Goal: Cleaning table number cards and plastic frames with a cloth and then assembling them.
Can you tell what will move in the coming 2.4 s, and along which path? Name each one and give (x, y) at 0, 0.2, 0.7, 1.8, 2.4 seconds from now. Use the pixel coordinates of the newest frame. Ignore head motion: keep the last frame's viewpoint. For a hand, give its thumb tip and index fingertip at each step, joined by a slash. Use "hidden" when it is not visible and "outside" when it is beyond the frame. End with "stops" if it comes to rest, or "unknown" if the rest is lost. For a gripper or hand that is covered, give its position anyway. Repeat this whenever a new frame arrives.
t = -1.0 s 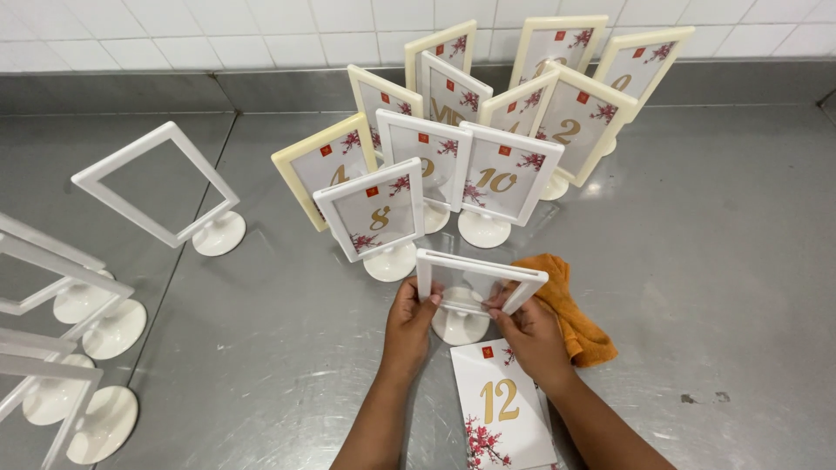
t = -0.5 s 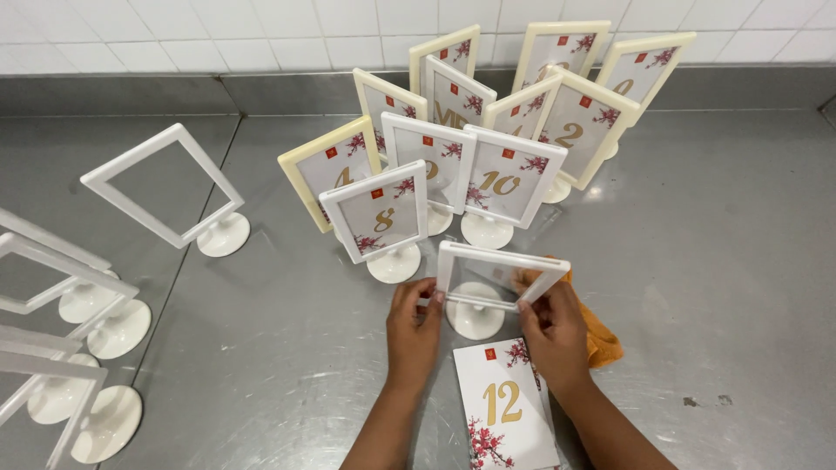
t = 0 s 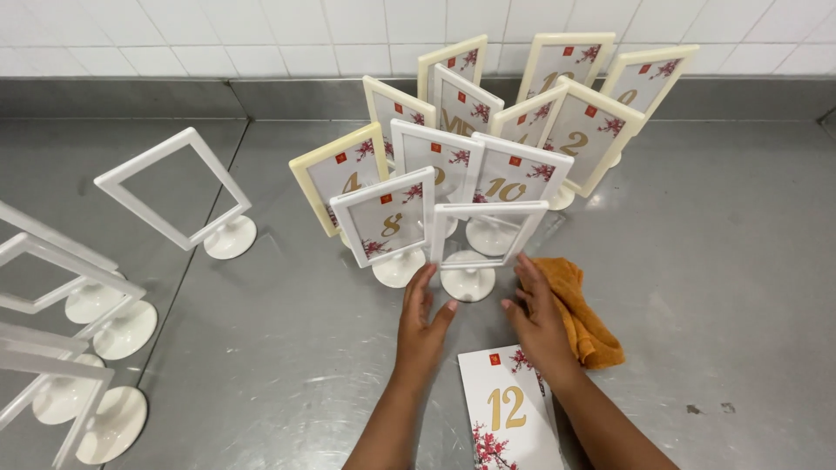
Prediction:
empty white plastic frame stand: (481, 243) (464, 229) stops
table number 12 card: (508, 410) (508, 410) (510, 411) (490, 331) (476, 328)
left hand: (453, 303)/(436, 267) (451, 300)/(428, 260) (497, 362)/(489, 331) (443, 314)/(490, 304) (425, 307)/(493, 289)
right hand: (507, 300)/(521, 256) (496, 292)/(506, 245) (516, 389)/(507, 333) (513, 331)/(516, 295) (559, 339)/(551, 296)

